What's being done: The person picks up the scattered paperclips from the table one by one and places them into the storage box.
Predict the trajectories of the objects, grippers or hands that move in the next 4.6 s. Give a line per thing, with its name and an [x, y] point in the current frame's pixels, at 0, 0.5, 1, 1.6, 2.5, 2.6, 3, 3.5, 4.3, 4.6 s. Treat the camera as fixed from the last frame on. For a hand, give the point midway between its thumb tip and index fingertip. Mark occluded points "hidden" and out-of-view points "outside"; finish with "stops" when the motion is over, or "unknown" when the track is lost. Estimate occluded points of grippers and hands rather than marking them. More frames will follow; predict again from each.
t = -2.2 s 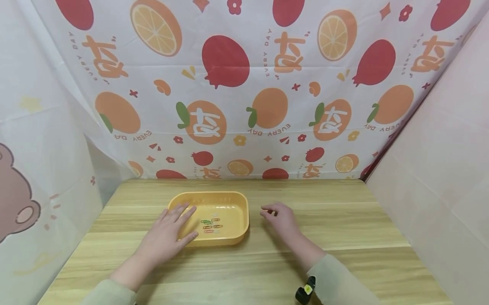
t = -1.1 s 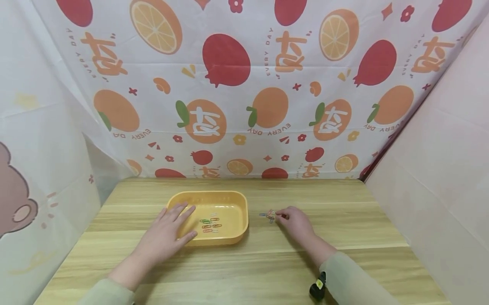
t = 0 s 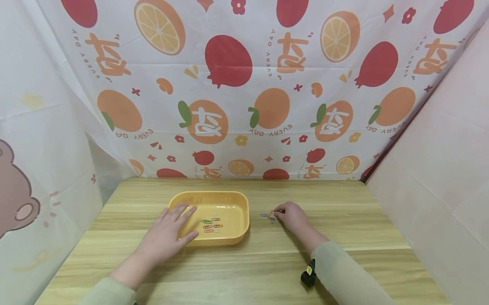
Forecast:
white paperclip: [273, 212] [273, 212] [275, 212] [277, 213] [268, 207] [265, 206] [249, 202] [234, 200] [215, 210] [217, 215]
right hand: [261, 215] [262, 217] [265, 217] [265, 216] [256, 209] [253, 208] [237, 203] [222, 201] [203, 212] [206, 216]

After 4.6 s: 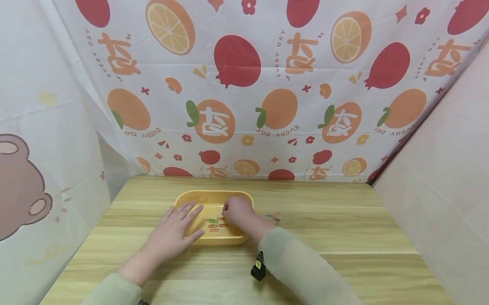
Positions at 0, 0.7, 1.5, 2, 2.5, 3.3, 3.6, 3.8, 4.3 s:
right hand: [212, 215] [217, 217] [211, 210] [215, 199] [237, 202] [266, 213] [271, 215] [270, 219] [266, 222]

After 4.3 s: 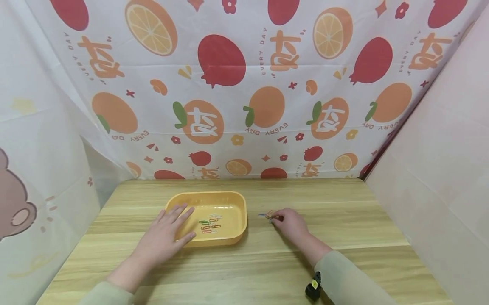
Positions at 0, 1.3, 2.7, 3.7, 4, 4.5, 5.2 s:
red paperclip: [271, 217] [271, 216] [273, 213] [268, 206] [262, 201] [239, 198] [215, 206]
right hand: [258, 221] [259, 219] [260, 215] [257, 209] [250, 204] [225, 201] [204, 209]

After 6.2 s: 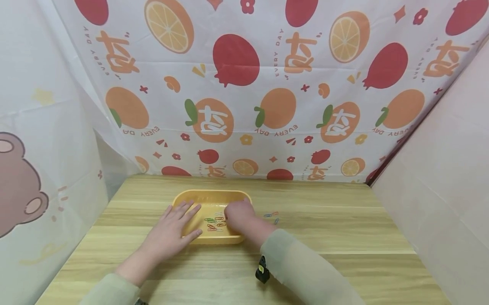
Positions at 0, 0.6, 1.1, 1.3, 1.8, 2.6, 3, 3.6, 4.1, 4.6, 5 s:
right hand: [218, 222] [214, 221] [212, 213] [218, 209] [248, 210] [265, 217] [265, 221] [264, 219] [265, 221] [267, 224] [267, 225]

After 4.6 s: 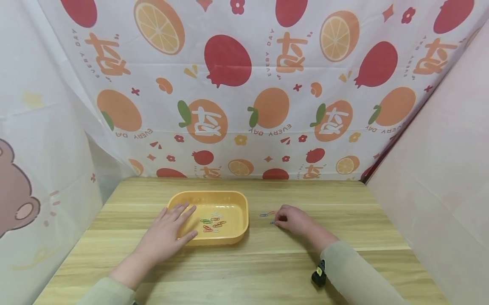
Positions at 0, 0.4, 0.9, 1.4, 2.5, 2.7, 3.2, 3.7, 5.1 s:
blue paperclip: [274, 223] [274, 223] [274, 220] [273, 216] [233, 204] [225, 204] [221, 215] [224, 226] [223, 227]
right hand: [263, 224] [263, 225] [263, 222] [263, 218] [222, 204] [214, 206] [209, 219] [213, 229] [211, 209]

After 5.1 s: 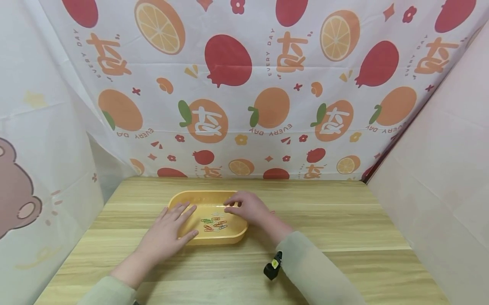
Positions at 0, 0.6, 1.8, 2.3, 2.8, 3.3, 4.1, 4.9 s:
pink paperclip: hidden hidden [273, 212] [271, 212] [271, 212] [271, 212] [270, 212] [257, 199]
right hand: [211, 209] [241, 205] [262, 214] [260, 213] [259, 213] [259, 214] [258, 213] [245, 201]

